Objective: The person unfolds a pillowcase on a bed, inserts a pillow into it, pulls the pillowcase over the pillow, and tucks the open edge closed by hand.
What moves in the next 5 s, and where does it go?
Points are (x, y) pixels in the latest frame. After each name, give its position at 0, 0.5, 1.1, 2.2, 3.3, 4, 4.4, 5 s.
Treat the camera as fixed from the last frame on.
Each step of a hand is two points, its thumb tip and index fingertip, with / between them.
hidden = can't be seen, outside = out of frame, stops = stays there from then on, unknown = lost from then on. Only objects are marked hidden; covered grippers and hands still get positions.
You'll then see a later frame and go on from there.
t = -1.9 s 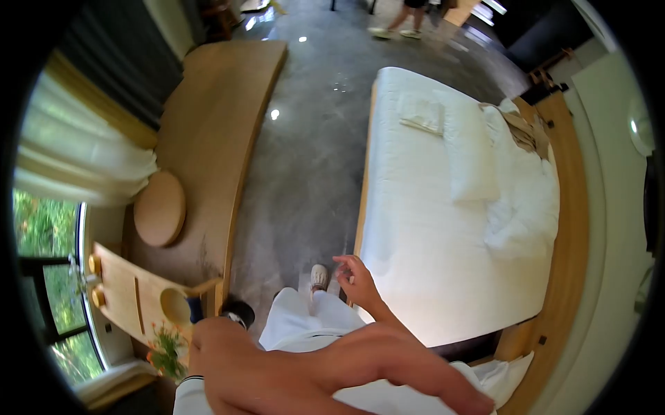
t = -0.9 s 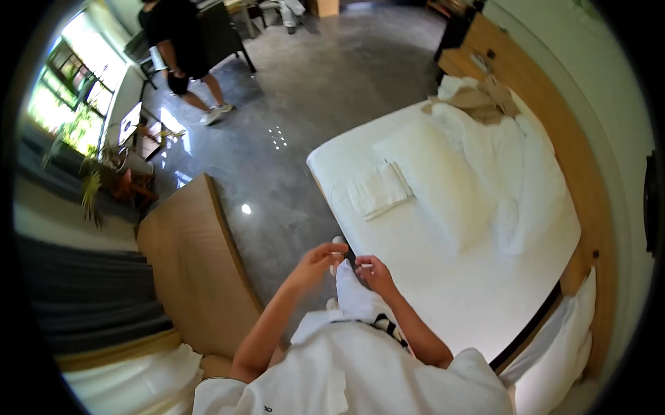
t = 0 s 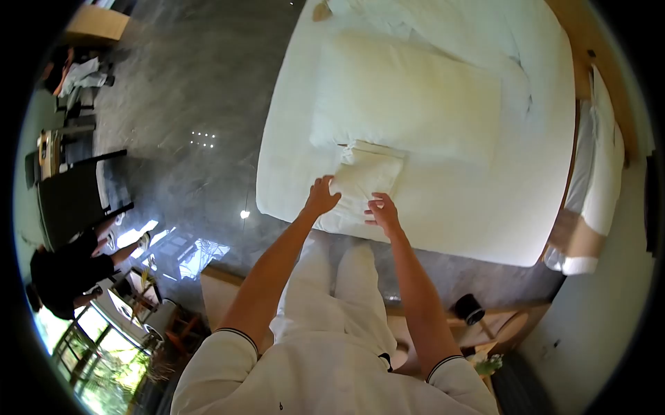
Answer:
white pillowcase: (366, 181) (368, 180) (362, 202) (366, 193) (403, 200) (424, 201) (480, 210) (488, 206)
white pillowcase: (376, 149) (376, 148) (368, 161) (349, 198) (334, 180) (334, 176) (335, 175) (368, 188)
left hand: (340, 197)/(334, 179) (355, 196)/(343, 182) (344, 211)/(335, 208) (370, 228)/(372, 221) (311, 190)/(302, 181) (358, 202)/(349, 187) (341, 196)/(342, 186) (387, 210)/(387, 202)
right hand: (369, 204)/(370, 197) (374, 193)/(387, 189) (378, 217)/(382, 214) (374, 197)/(376, 188) (430, 209)/(445, 188) (446, 204)/(449, 192) (500, 216)/(503, 215) (390, 188)/(393, 189)

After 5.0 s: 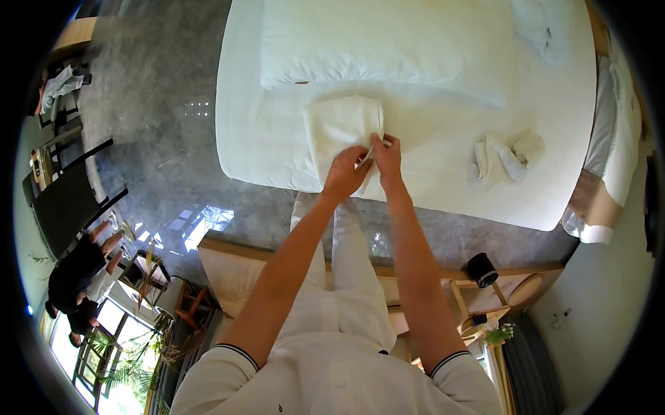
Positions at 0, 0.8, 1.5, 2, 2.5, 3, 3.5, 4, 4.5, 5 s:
white pillowcase: (343, 135) (342, 157) (344, 139) (349, 118) (338, 130) (325, 161) (327, 158) (330, 141) (301, 136) (296, 137)
left hand: (367, 161)/(366, 151) (304, 149)/(309, 146) (295, 137)/(281, 124) (324, 134)/(314, 111) (295, 123)/(302, 110) (280, 172)/(289, 170) (285, 167)/(287, 159) (256, 146)/(251, 128) (354, 136)/(356, 135) (352, 141)/(354, 139)
right hand: (372, 132)/(378, 134) (383, 152)/(378, 150) (399, 155)/(407, 141) (407, 147)/(413, 139) (404, 160)/(403, 149) (360, 133)/(366, 127) (364, 155)/(372, 132) (407, 138)/(406, 135) (360, 160)/(364, 162) (351, 147)/(367, 138)

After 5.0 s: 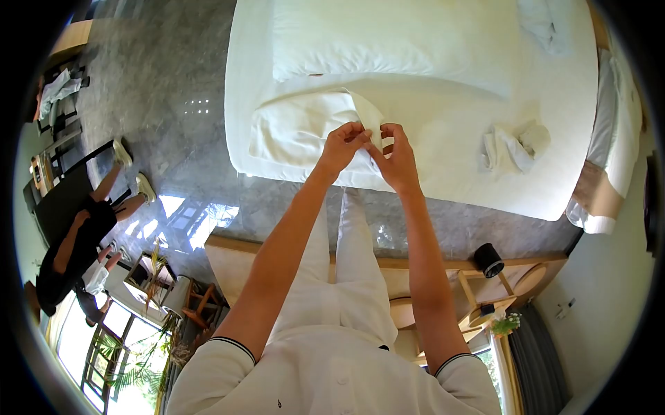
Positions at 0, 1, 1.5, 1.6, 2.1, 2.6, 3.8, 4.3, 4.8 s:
white pillowcase: (312, 129) (333, 130) (370, 149) (368, 133) (375, 133) (362, 134) (339, 118) (301, 73) (306, 78)
white pillow: (393, 37) (393, 37) (393, 37) (393, 37) (393, 37) (393, 37) (391, 18) (391, 13) (396, 12)
left hand: (368, 133)/(369, 131) (334, 126)/(347, 121) (257, 135)/(251, 136) (237, 125)/(237, 126) (251, 142)/(235, 132) (296, 100)/(286, 106) (294, 82)/(278, 63) (234, 9)/(217, 1) (334, 15)/(310, 25)
right hand: (370, 139)/(384, 130) (420, 126)/(411, 125) (498, 144)/(504, 143) (511, 151)/(513, 151) (487, 170)/(494, 156) (434, 126)/(440, 113) (414, 26)/(406, 35) (434, 23)/(423, 22) (478, 50)/(479, 48)

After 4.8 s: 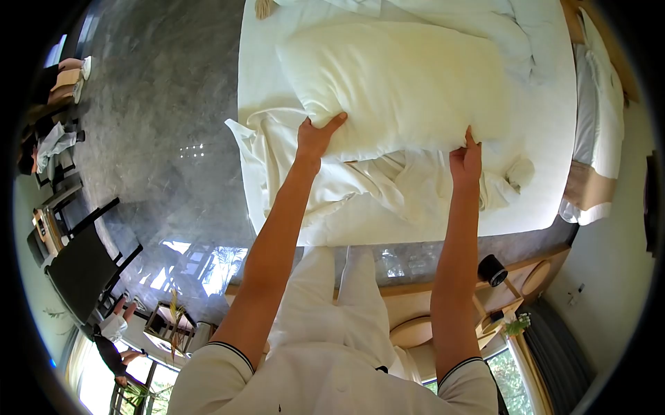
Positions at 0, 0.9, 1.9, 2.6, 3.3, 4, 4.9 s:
white pillowcase: (506, 185) hidden (519, 120) (427, 131) (444, 85) stops
white pillowcase: (338, 187) (338, 187) (338, 187) (338, 187) (338, 187) (317, 166) (334, 174)
white pillow: (395, 91) (458, 199) hidden (435, 186) (436, 189) (447, 183) (452, 183)
left hand: (346, 117)/(320, 116) (404, 224)/(386, 194) unknown
right hand: (469, 127)/(469, 119) (504, 218)/(503, 218) (510, 137)/(522, 124) (419, 152)/(423, 133) (401, 178)/(405, 139) (443, 165)/(436, 144) (461, 132)/(458, 110)

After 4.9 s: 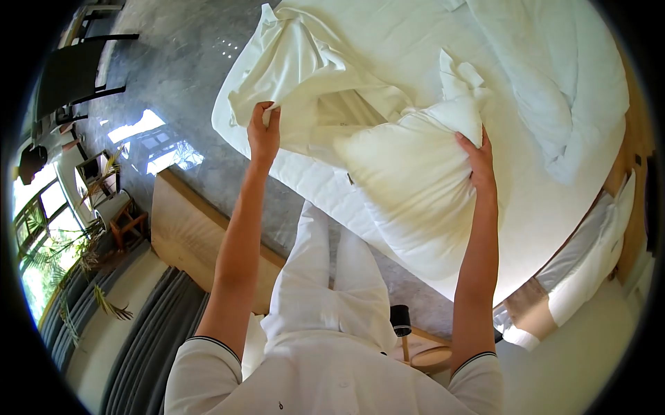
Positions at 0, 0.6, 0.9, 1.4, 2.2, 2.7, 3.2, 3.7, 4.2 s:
white pillowcase: (310, 85) (297, 78) (303, 71) (297, 73) (294, 69) (289, 71) (294, 76) (290, 74) (285, 73)
white pillow: (416, 182) (409, 180) (419, 175) (419, 167) (426, 154) (420, 155) (420, 148) (409, 152) (404, 153)
left hand: (274, 108)/(272, 105) (320, 143)/(315, 137) (327, 117)/(337, 91) (324, 116)/(324, 108) (357, 87)/(353, 87) (353, 77)/(342, 54) (294, 119)/(296, 110) (328, 132)/(334, 121) (362, 86)/(354, 75)
right hand: (456, 132)/(466, 118) (435, 128)/(450, 130) (411, 114)/(439, 99) (404, 110)/(430, 83) (333, 120)/(332, 111) (336, 111)/(335, 105) (329, 133)/(325, 108) (307, 138)/(308, 135) (380, 75)/(387, 52)

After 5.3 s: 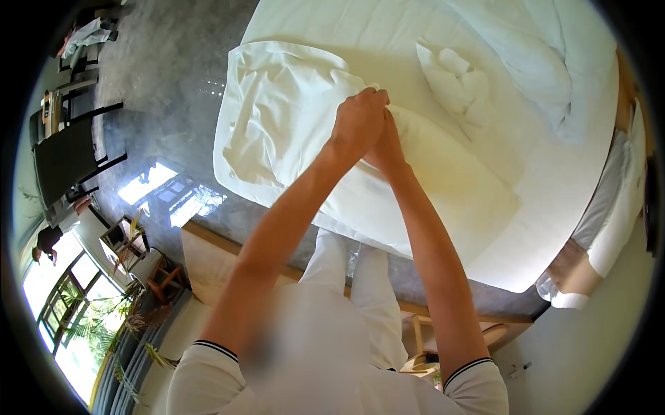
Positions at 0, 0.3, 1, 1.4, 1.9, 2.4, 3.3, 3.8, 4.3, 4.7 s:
white pillowcase: (289, 112) (300, 118) (302, 123) (323, 68) (352, 48) (339, 38) (347, 43) (360, 47) (361, 45) (360, 69)
white pillow: (426, 182) (428, 188) (402, 184) (360, 165) (357, 163) (339, 147) (344, 131) (358, 135) (360, 139) (357, 149)
left hand: (376, 107)/(380, 104) (400, 129)/(407, 123) (323, 184)/(314, 184) (285, 91)/(265, 93) (302, 74)/(285, 46) (325, 80)/(334, 70) (289, 83)/(298, 73) (288, 100)/(294, 87) (326, 92)/(334, 73) (332, 128)/(345, 119)
right hand: (348, 131)/(350, 115) (357, 127)/(354, 122) (365, 119)/(383, 83) (404, 105)/(412, 96) (425, 84)/(433, 49) (350, 85)/(342, 70) (411, 96)/(406, 88) (437, 103)/(440, 96) (391, 102)/(391, 89) (387, 129)/(381, 120)

